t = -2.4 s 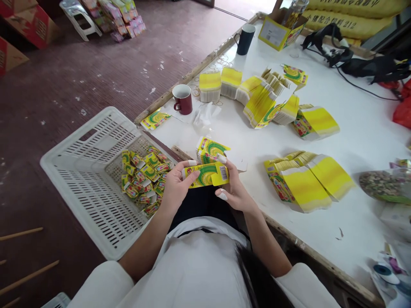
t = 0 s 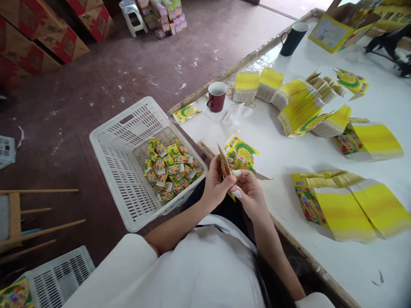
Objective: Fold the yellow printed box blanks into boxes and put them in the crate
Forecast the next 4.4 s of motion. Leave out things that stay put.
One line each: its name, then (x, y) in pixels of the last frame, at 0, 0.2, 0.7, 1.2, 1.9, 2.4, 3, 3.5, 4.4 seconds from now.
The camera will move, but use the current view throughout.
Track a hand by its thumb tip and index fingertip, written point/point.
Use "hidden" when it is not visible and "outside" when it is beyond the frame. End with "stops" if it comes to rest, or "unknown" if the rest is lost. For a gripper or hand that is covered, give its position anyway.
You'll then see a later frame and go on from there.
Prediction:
yellow printed box blank: (226, 169) (229, 168) (234, 166) (235, 167) (238, 167) (237, 168) (228, 175) (232, 176) (243, 184)
left hand: (237, 175)/(230, 160) (242, 179)/(231, 160) (243, 179)/(233, 164) (227, 166)/(233, 161) (231, 170)/(235, 161) (229, 170)/(236, 164) (225, 165)/(226, 166) (217, 164)/(222, 159) (237, 194)/(237, 172)
right hand: (230, 186)/(235, 178) (232, 189)/(235, 176) (234, 186)/(237, 179) (237, 182)/(241, 182) (244, 182)/(241, 173) (242, 181)/(242, 175) (233, 189)/(236, 189) (243, 187)/(248, 185) (246, 183)/(244, 182)

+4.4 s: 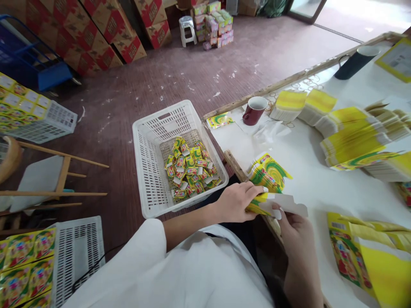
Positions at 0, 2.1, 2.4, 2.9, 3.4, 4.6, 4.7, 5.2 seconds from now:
yellow printed box blank: (270, 204) (259, 202) (261, 201) (258, 199) (259, 187) (262, 192) (263, 192) (279, 200)
left hand: (259, 214)/(264, 190) (254, 220)/(259, 191) (257, 217)/(258, 188) (254, 209)/(262, 186) (254, 184)/(245, 172) (260, 193)/(250, 181) (260, 193)/(251, 181) (269, 202)/(258, 194)

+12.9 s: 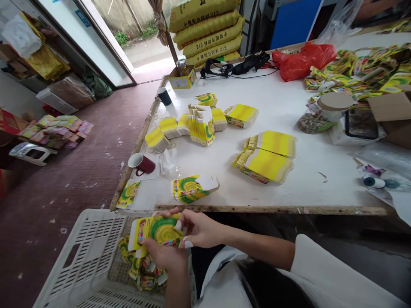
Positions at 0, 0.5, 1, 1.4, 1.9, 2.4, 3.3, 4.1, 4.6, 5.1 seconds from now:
yellow printed box blank: (157, 233) (169, 219) (176, 215) (185, 211) (192, 211) (192, 206) (202, 215) (197, 231) (197, 212) (195, 212)
left hand: (141, 238)/(164, 213) (150, 227)/(156, 218) (190, 217)/(174, 209) (196, 219)/(177, 208) (202, 218)/(179, 206) (192, 215)/(184, 208) (202, 222)/(199, 208) (208, 228)/(203, 223) (206, 222)/(191, 208) (199, 221)/(186, 208)
right hand: (176, 255)/(181, 228) (190, 215)/(185, 214) (191, 216)/(180, 212) (189, 209)/(192, 202) (199, 196)/(187, 200) (195, 208)/(202, 207) (203, 210)/(202, 210) (198, 216)/(187, 226) (194, 201)/(186, 208) (203, 210)/(188, 199)

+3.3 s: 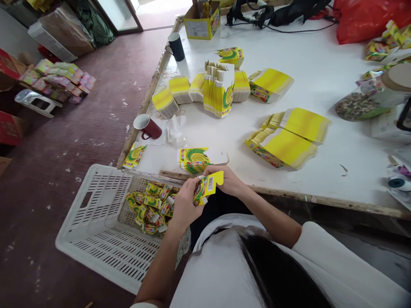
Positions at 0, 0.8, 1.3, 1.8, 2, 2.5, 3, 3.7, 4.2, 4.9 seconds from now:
yellow printed box blank: (207, 187) (201, 200) (202, 183) (199, 183) (196, 185) (199, 183) (152, 202) hidden hidden hidden
yellow printed box blank: (199, 159) (199, 159) (199, 159) (199, 159) (199, 159) (199, 159) (198, 159) (169, 195) (185, 195) (185, 182)
left hand: (205, 193)/(204, 180) (211, 199)/(206, 193) (209, 193)/(195, 178) (202, 191)/(191, 178) (200, 194)/(189, 179) (204, 194)/(192, 177) (162, 206)/(144, 198) (151, 200)/(178, 179) (156, 204)/(167, 179) (200, 190)/(176, 176)
right hand: (209, 182)/(208, 182) (204, 186)/(191, 194) (201, 172)/(191, 178) (207, 182)/(194, 169) (207, 185)/(195, 181) (203, 181)/(199, 164) (207, 163)/(208, 157) (185, 216)/(192, 197) (203, 183)/(197, 190) (203, 190)/(201, 178)

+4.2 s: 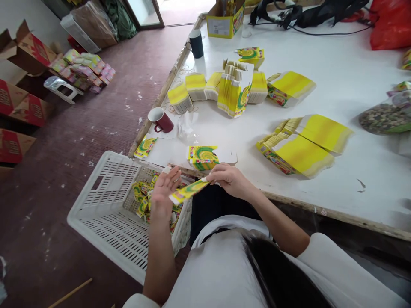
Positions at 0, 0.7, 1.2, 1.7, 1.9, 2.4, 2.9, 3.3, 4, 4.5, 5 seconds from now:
yellow printed box blank: (191, 189) (192, 177) (202, 187) (205, 178) (207, 179) (202, 185) (201, 181) (185, 179) hidden hidden hidden
yellow printed box blank: (208, 157) (208, 157) (208, 157) (208, 157) (208, 157) (208, 157) (208, 157) (208, 157) (189, 174) (177, 185) (183, 187)
left hand: (164, 193)/(175, 171) (206, 186)/(184, 170) (213, 191)/(193, 178) (210, 190)/(196, 176) (212, 191)/(199, 176) (210, 191)/(201, 172) (205, 190)/(195, 174) (187, 188)/(172, 175) (187, 185)/(188, 173) (170, 181)/(182, 167) (181, 187)/(195, 173)
right hand: (209, 180)/(203, 186) (209, 186)/(209, 174) (207, 174)/(201, 183) (217, 183)/(194, 176) (216, 178)/(194, 177) (203, 188)/(193, 174) (212, 185)/(206, 184) (207, 176)/(207, 160) (207, 179)/(207, 171) (192, 201)/(199, 189) (195, 196)/(204, 187)

